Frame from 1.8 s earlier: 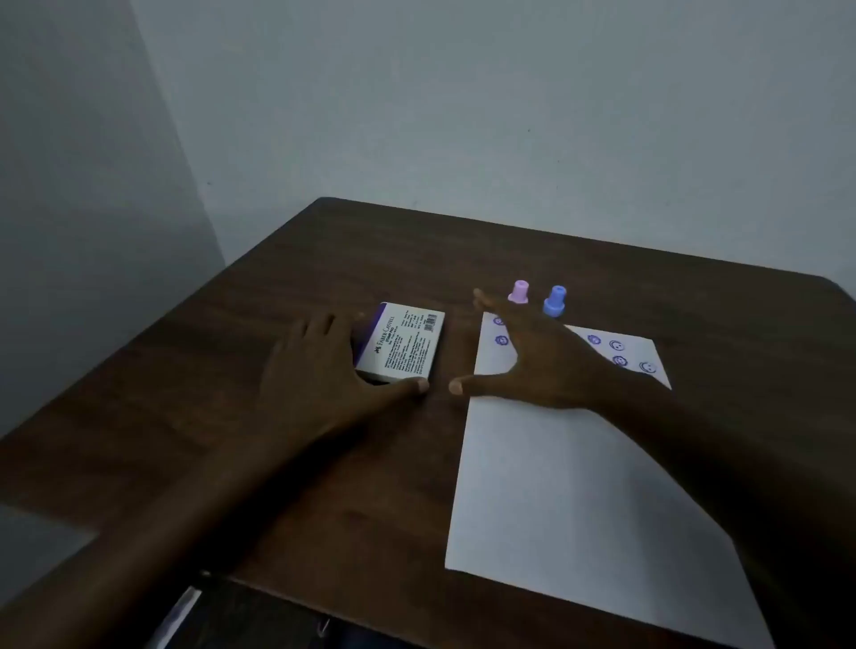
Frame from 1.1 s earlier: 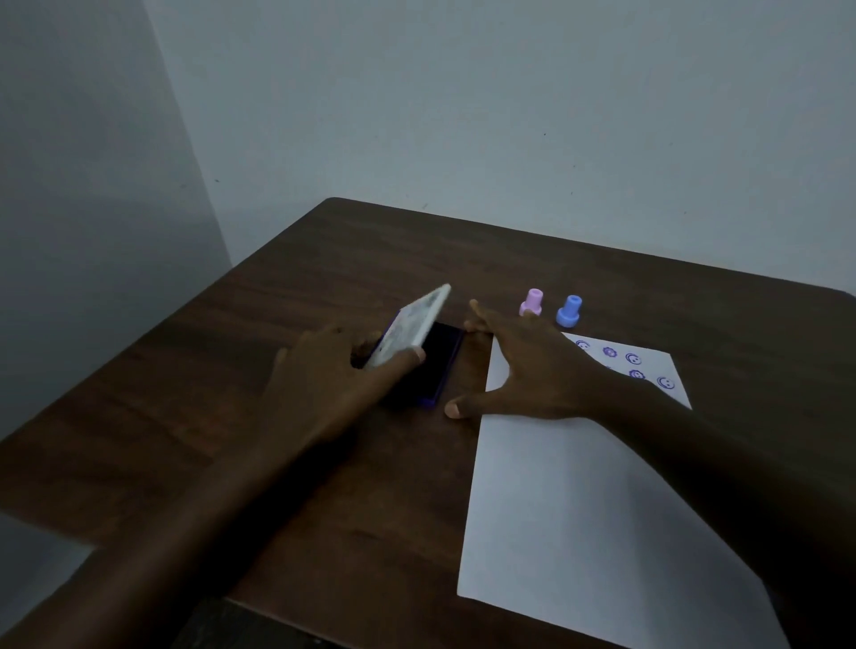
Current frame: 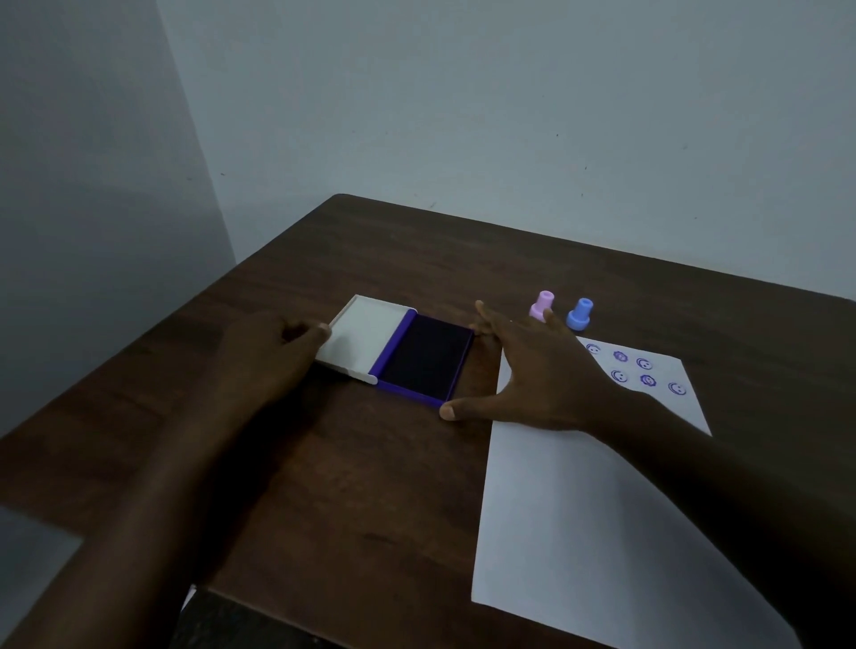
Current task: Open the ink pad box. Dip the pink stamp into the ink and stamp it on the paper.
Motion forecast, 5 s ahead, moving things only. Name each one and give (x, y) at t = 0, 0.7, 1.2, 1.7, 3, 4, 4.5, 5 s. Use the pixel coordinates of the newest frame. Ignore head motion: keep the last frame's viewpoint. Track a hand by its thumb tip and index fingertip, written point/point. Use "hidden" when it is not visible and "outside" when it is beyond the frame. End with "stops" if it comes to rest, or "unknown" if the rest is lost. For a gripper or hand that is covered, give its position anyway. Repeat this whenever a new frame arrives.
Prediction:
pink stamp: (543, 304) (543, 304) (527, 283) (442, 278) (436, 337) (436, 339) (496, 268) (556, 316)
pink stamp cap: (539, 313) (539, 313) (517, 292) (428, 280) (363, 251) (369, 245) (375, 250) (390, 257)
left hand: (326, 317)/(313, 330) (364, 280)/(352, 280) (388, 272)/(394, 265) (426, 301)/(431, 267) (360, 236)/(379, 242) (364, 229)/(383, 235) (367, 232)/(388, 240) (386, 241)/(402, 246)
right hand: (446, 400)/(476, 299) (546, 295)/(552, 264) (518, 283)/(523, 285) (446, 277)/(443, 275) (434, 338)/(431, 322) (434, 337)/(430, 320) (496, 268)/(497, 256) (559, 315)/(558, 302)

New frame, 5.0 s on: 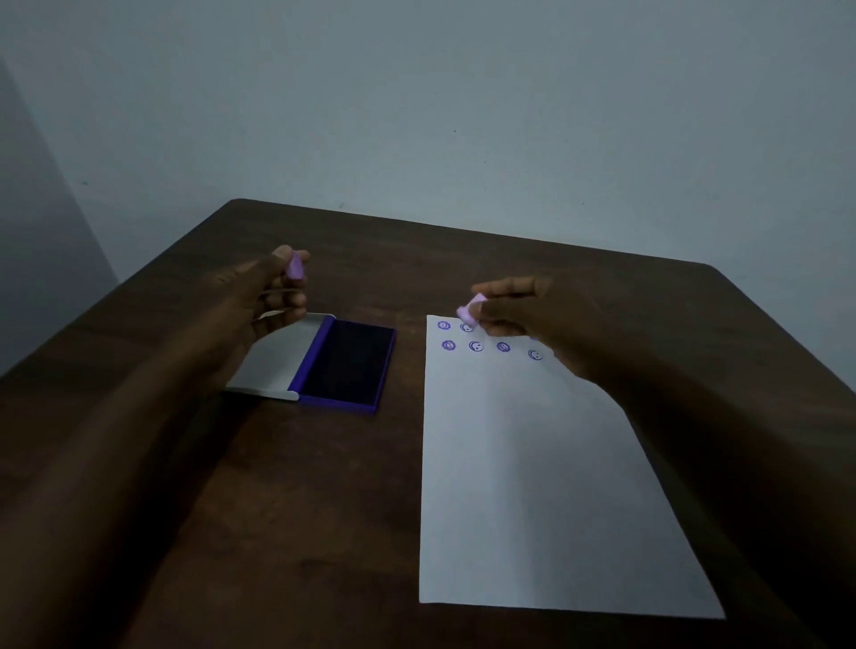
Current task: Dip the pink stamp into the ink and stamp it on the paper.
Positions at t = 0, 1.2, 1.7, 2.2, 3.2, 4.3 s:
pink stamp: (472, 309) (453, 355) (452, 356) (452, 355) (533, 259) (419, 300)
pink stamp cap: (294, 266) (324, 284) (320, 278) (315, 273) (328, 280) (391, 302)
left hand: (288, 249)/(308, 254) (321, 269)/(338, 272) unknown
right hand: (474, 308)/(472, 295) (447, 359)/(447, 334) (448, 361)/(445, 340) (449, 359)/(446, 343) (544, 260)/(536, 250) (432, 305)/(420, 282)

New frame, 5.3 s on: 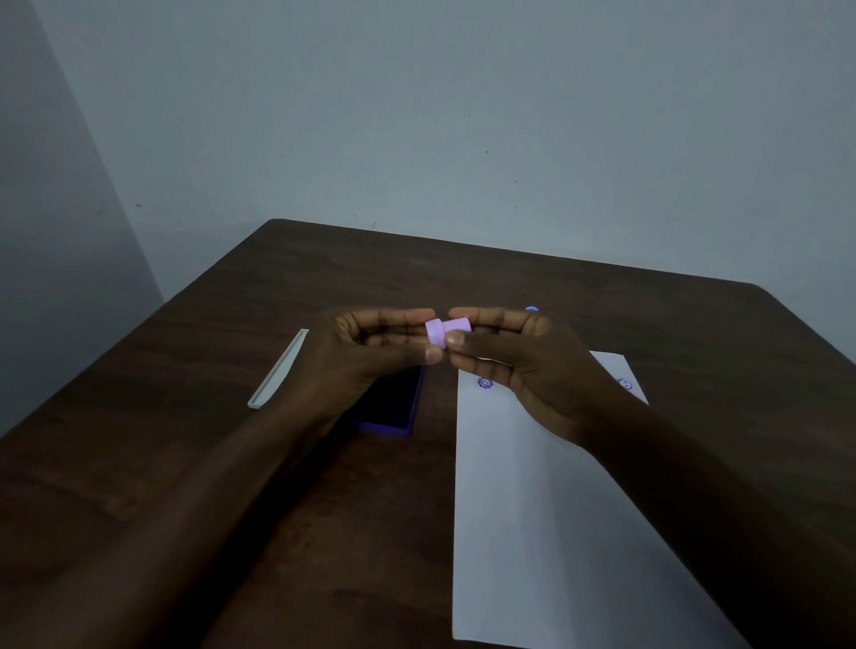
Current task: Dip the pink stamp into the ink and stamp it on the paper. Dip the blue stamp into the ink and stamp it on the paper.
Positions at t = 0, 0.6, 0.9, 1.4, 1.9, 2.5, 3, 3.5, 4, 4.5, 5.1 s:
pink stamp: (451, 331) (572, 272) (572, 294) (513, 276) (476, 313) stops
blue stamp: (531, 309) (531, 309) (531, 309) (531, 309) (529, 314) (527, 320) (500, 272) (433, 308) (443, 291) (409, 338) (380, 373)
pink stamp cap: (433, 332) (561, 281) (565, 303) (507, 286) (473, 323) stops
blue stamp cap: (527, 330) (527, 330) (527, 330) (527, 330) (527, 330) (526, 330) (491, 275) (421, 309) (378, 282) (328, 281) (330, 283)
left hand: (442, 356)/(439, 318) (387, 310)/(390, 291) (379, 312)/(384, 295) (382, 312)/(386, 296) (383, 310)/(386, 295) (386, 314)/(390, 300) (397, 321)/(400, 302) (434, 336)/(422, 285) (388, 300)/(386, 275) (331, 265)/(330, 264) (332, 263)/(332, 266)
right hand: (460, 338)/(449, 315) (571, 274)/(568, 261) (565, 295)/(570, 278) (514, 281)/(513, 267) (477, 310)/(475, 303) (519, 312)/(525, 294) (505, 269)/(498, 268) (448, 316)/(434, 306) (456, 307)/(447, 282) (410, 334)/(407, 319) (378, 376)/(379, 363)

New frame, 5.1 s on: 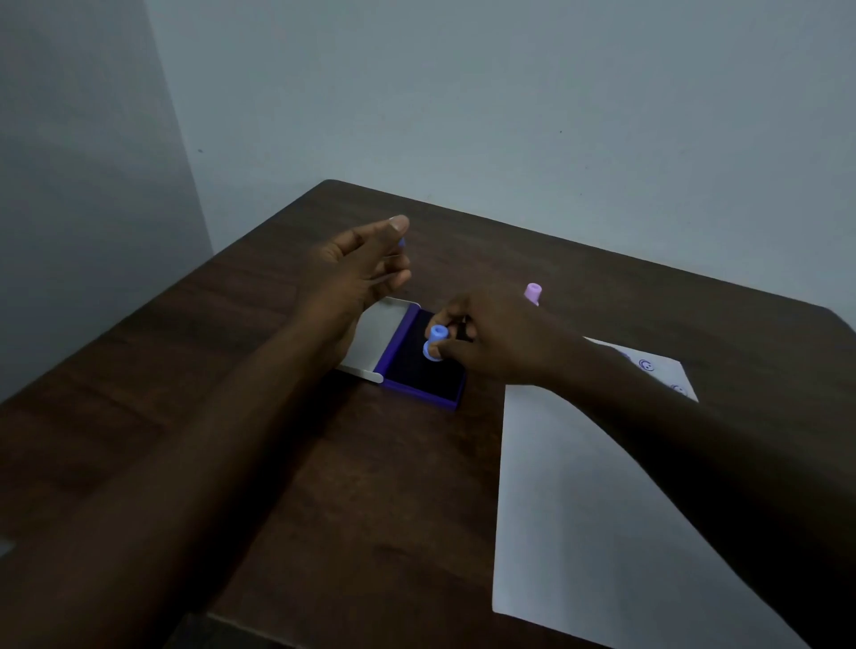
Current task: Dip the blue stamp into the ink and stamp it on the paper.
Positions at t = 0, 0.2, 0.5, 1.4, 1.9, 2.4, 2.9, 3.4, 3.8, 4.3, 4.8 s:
blue stamp: (436, 343) (436, 343) (435, 342) (467, 301) (605, 294) (600, 309) (577, 369) stops
blue stamp cap: (403, 244) (406, 246) (405, 244) (420, 257) (427, 262) (444, 269) (442, 277) (447, 279) stops
left hand: (402, 225)/(400, 229) (406, 229)/(404, 232) (406, 228)/(402, 232) (419, 239)/(419, 239) (421, 247)/(430, 249) (433, 258)/(445, 252) (441, 261)/(444, 254) (444, 263)/(447, 256) stops
right hand: (431, 346)/(431, 334) (432, 346)/(431, 335) (430, 347)/(429, 336) (454, 306)/(456, 293) (605, 298)/(586, 299) (607, 303)/(591, 308) (566, 368)/(572, 355) (564, 370)/(567, 360) (562, 372)/(569, 371) (564, 370)/(564, 361) (562, 370)/(563, 361)

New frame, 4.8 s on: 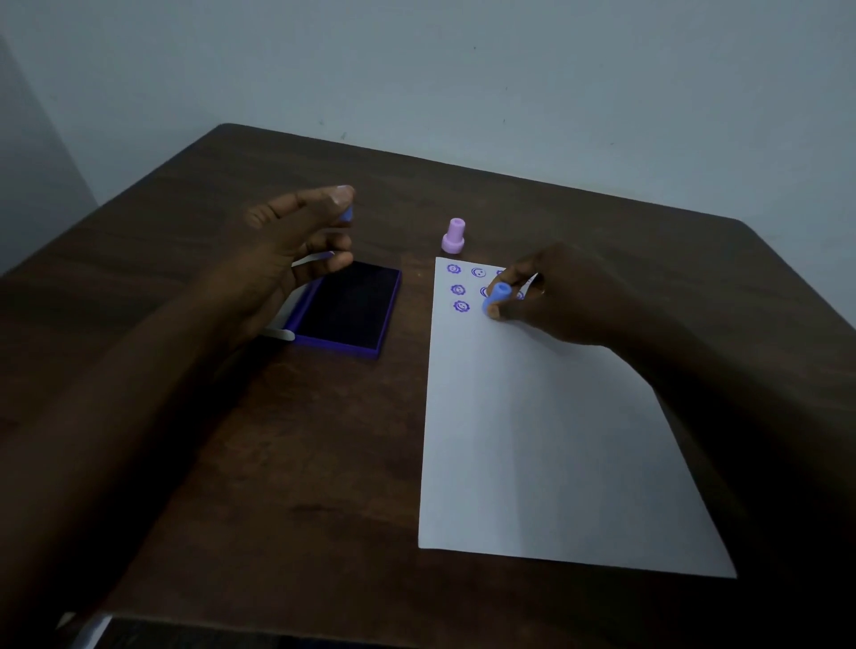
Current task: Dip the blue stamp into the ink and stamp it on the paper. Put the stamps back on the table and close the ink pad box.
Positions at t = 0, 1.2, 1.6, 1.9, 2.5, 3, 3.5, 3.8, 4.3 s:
purple ink pad box with white lid: (338, 308) (338, 308) (338, 308) (338, 308) (338, 308) (338, 308) (338, 308) (290, 295) (295, 279)
blue stamp: (498, 298) (392, 231) (394, 249) (463, 176) (493, 235) stops
blue stamp cap: (346, 214) (365, 227) (377, 248) (452, 175) (490, 245) stops
left hand: (345, 199)/(355, 195) (366, 258)/(376, 211) (378, 278)/(383, 228) (371, 254)/(370, 212) (298, 237)/(296, 235) (266, 234)/(256, 240) (239, 247)/(223, 268) (237, 251)/(218, 268) (285, 212)/(284, 204)
right hand: (487, 304)/(489, 295) (402, 236)/(389, 221) (401, 258)/(392, 240) (477, 176)/(470, 178) (492, 237)/(494, 230) (488, 248)/(490, 241) (408, 309)/(422, 243) (346, 360)/(381, 244) (348, 354)/(381, 235)

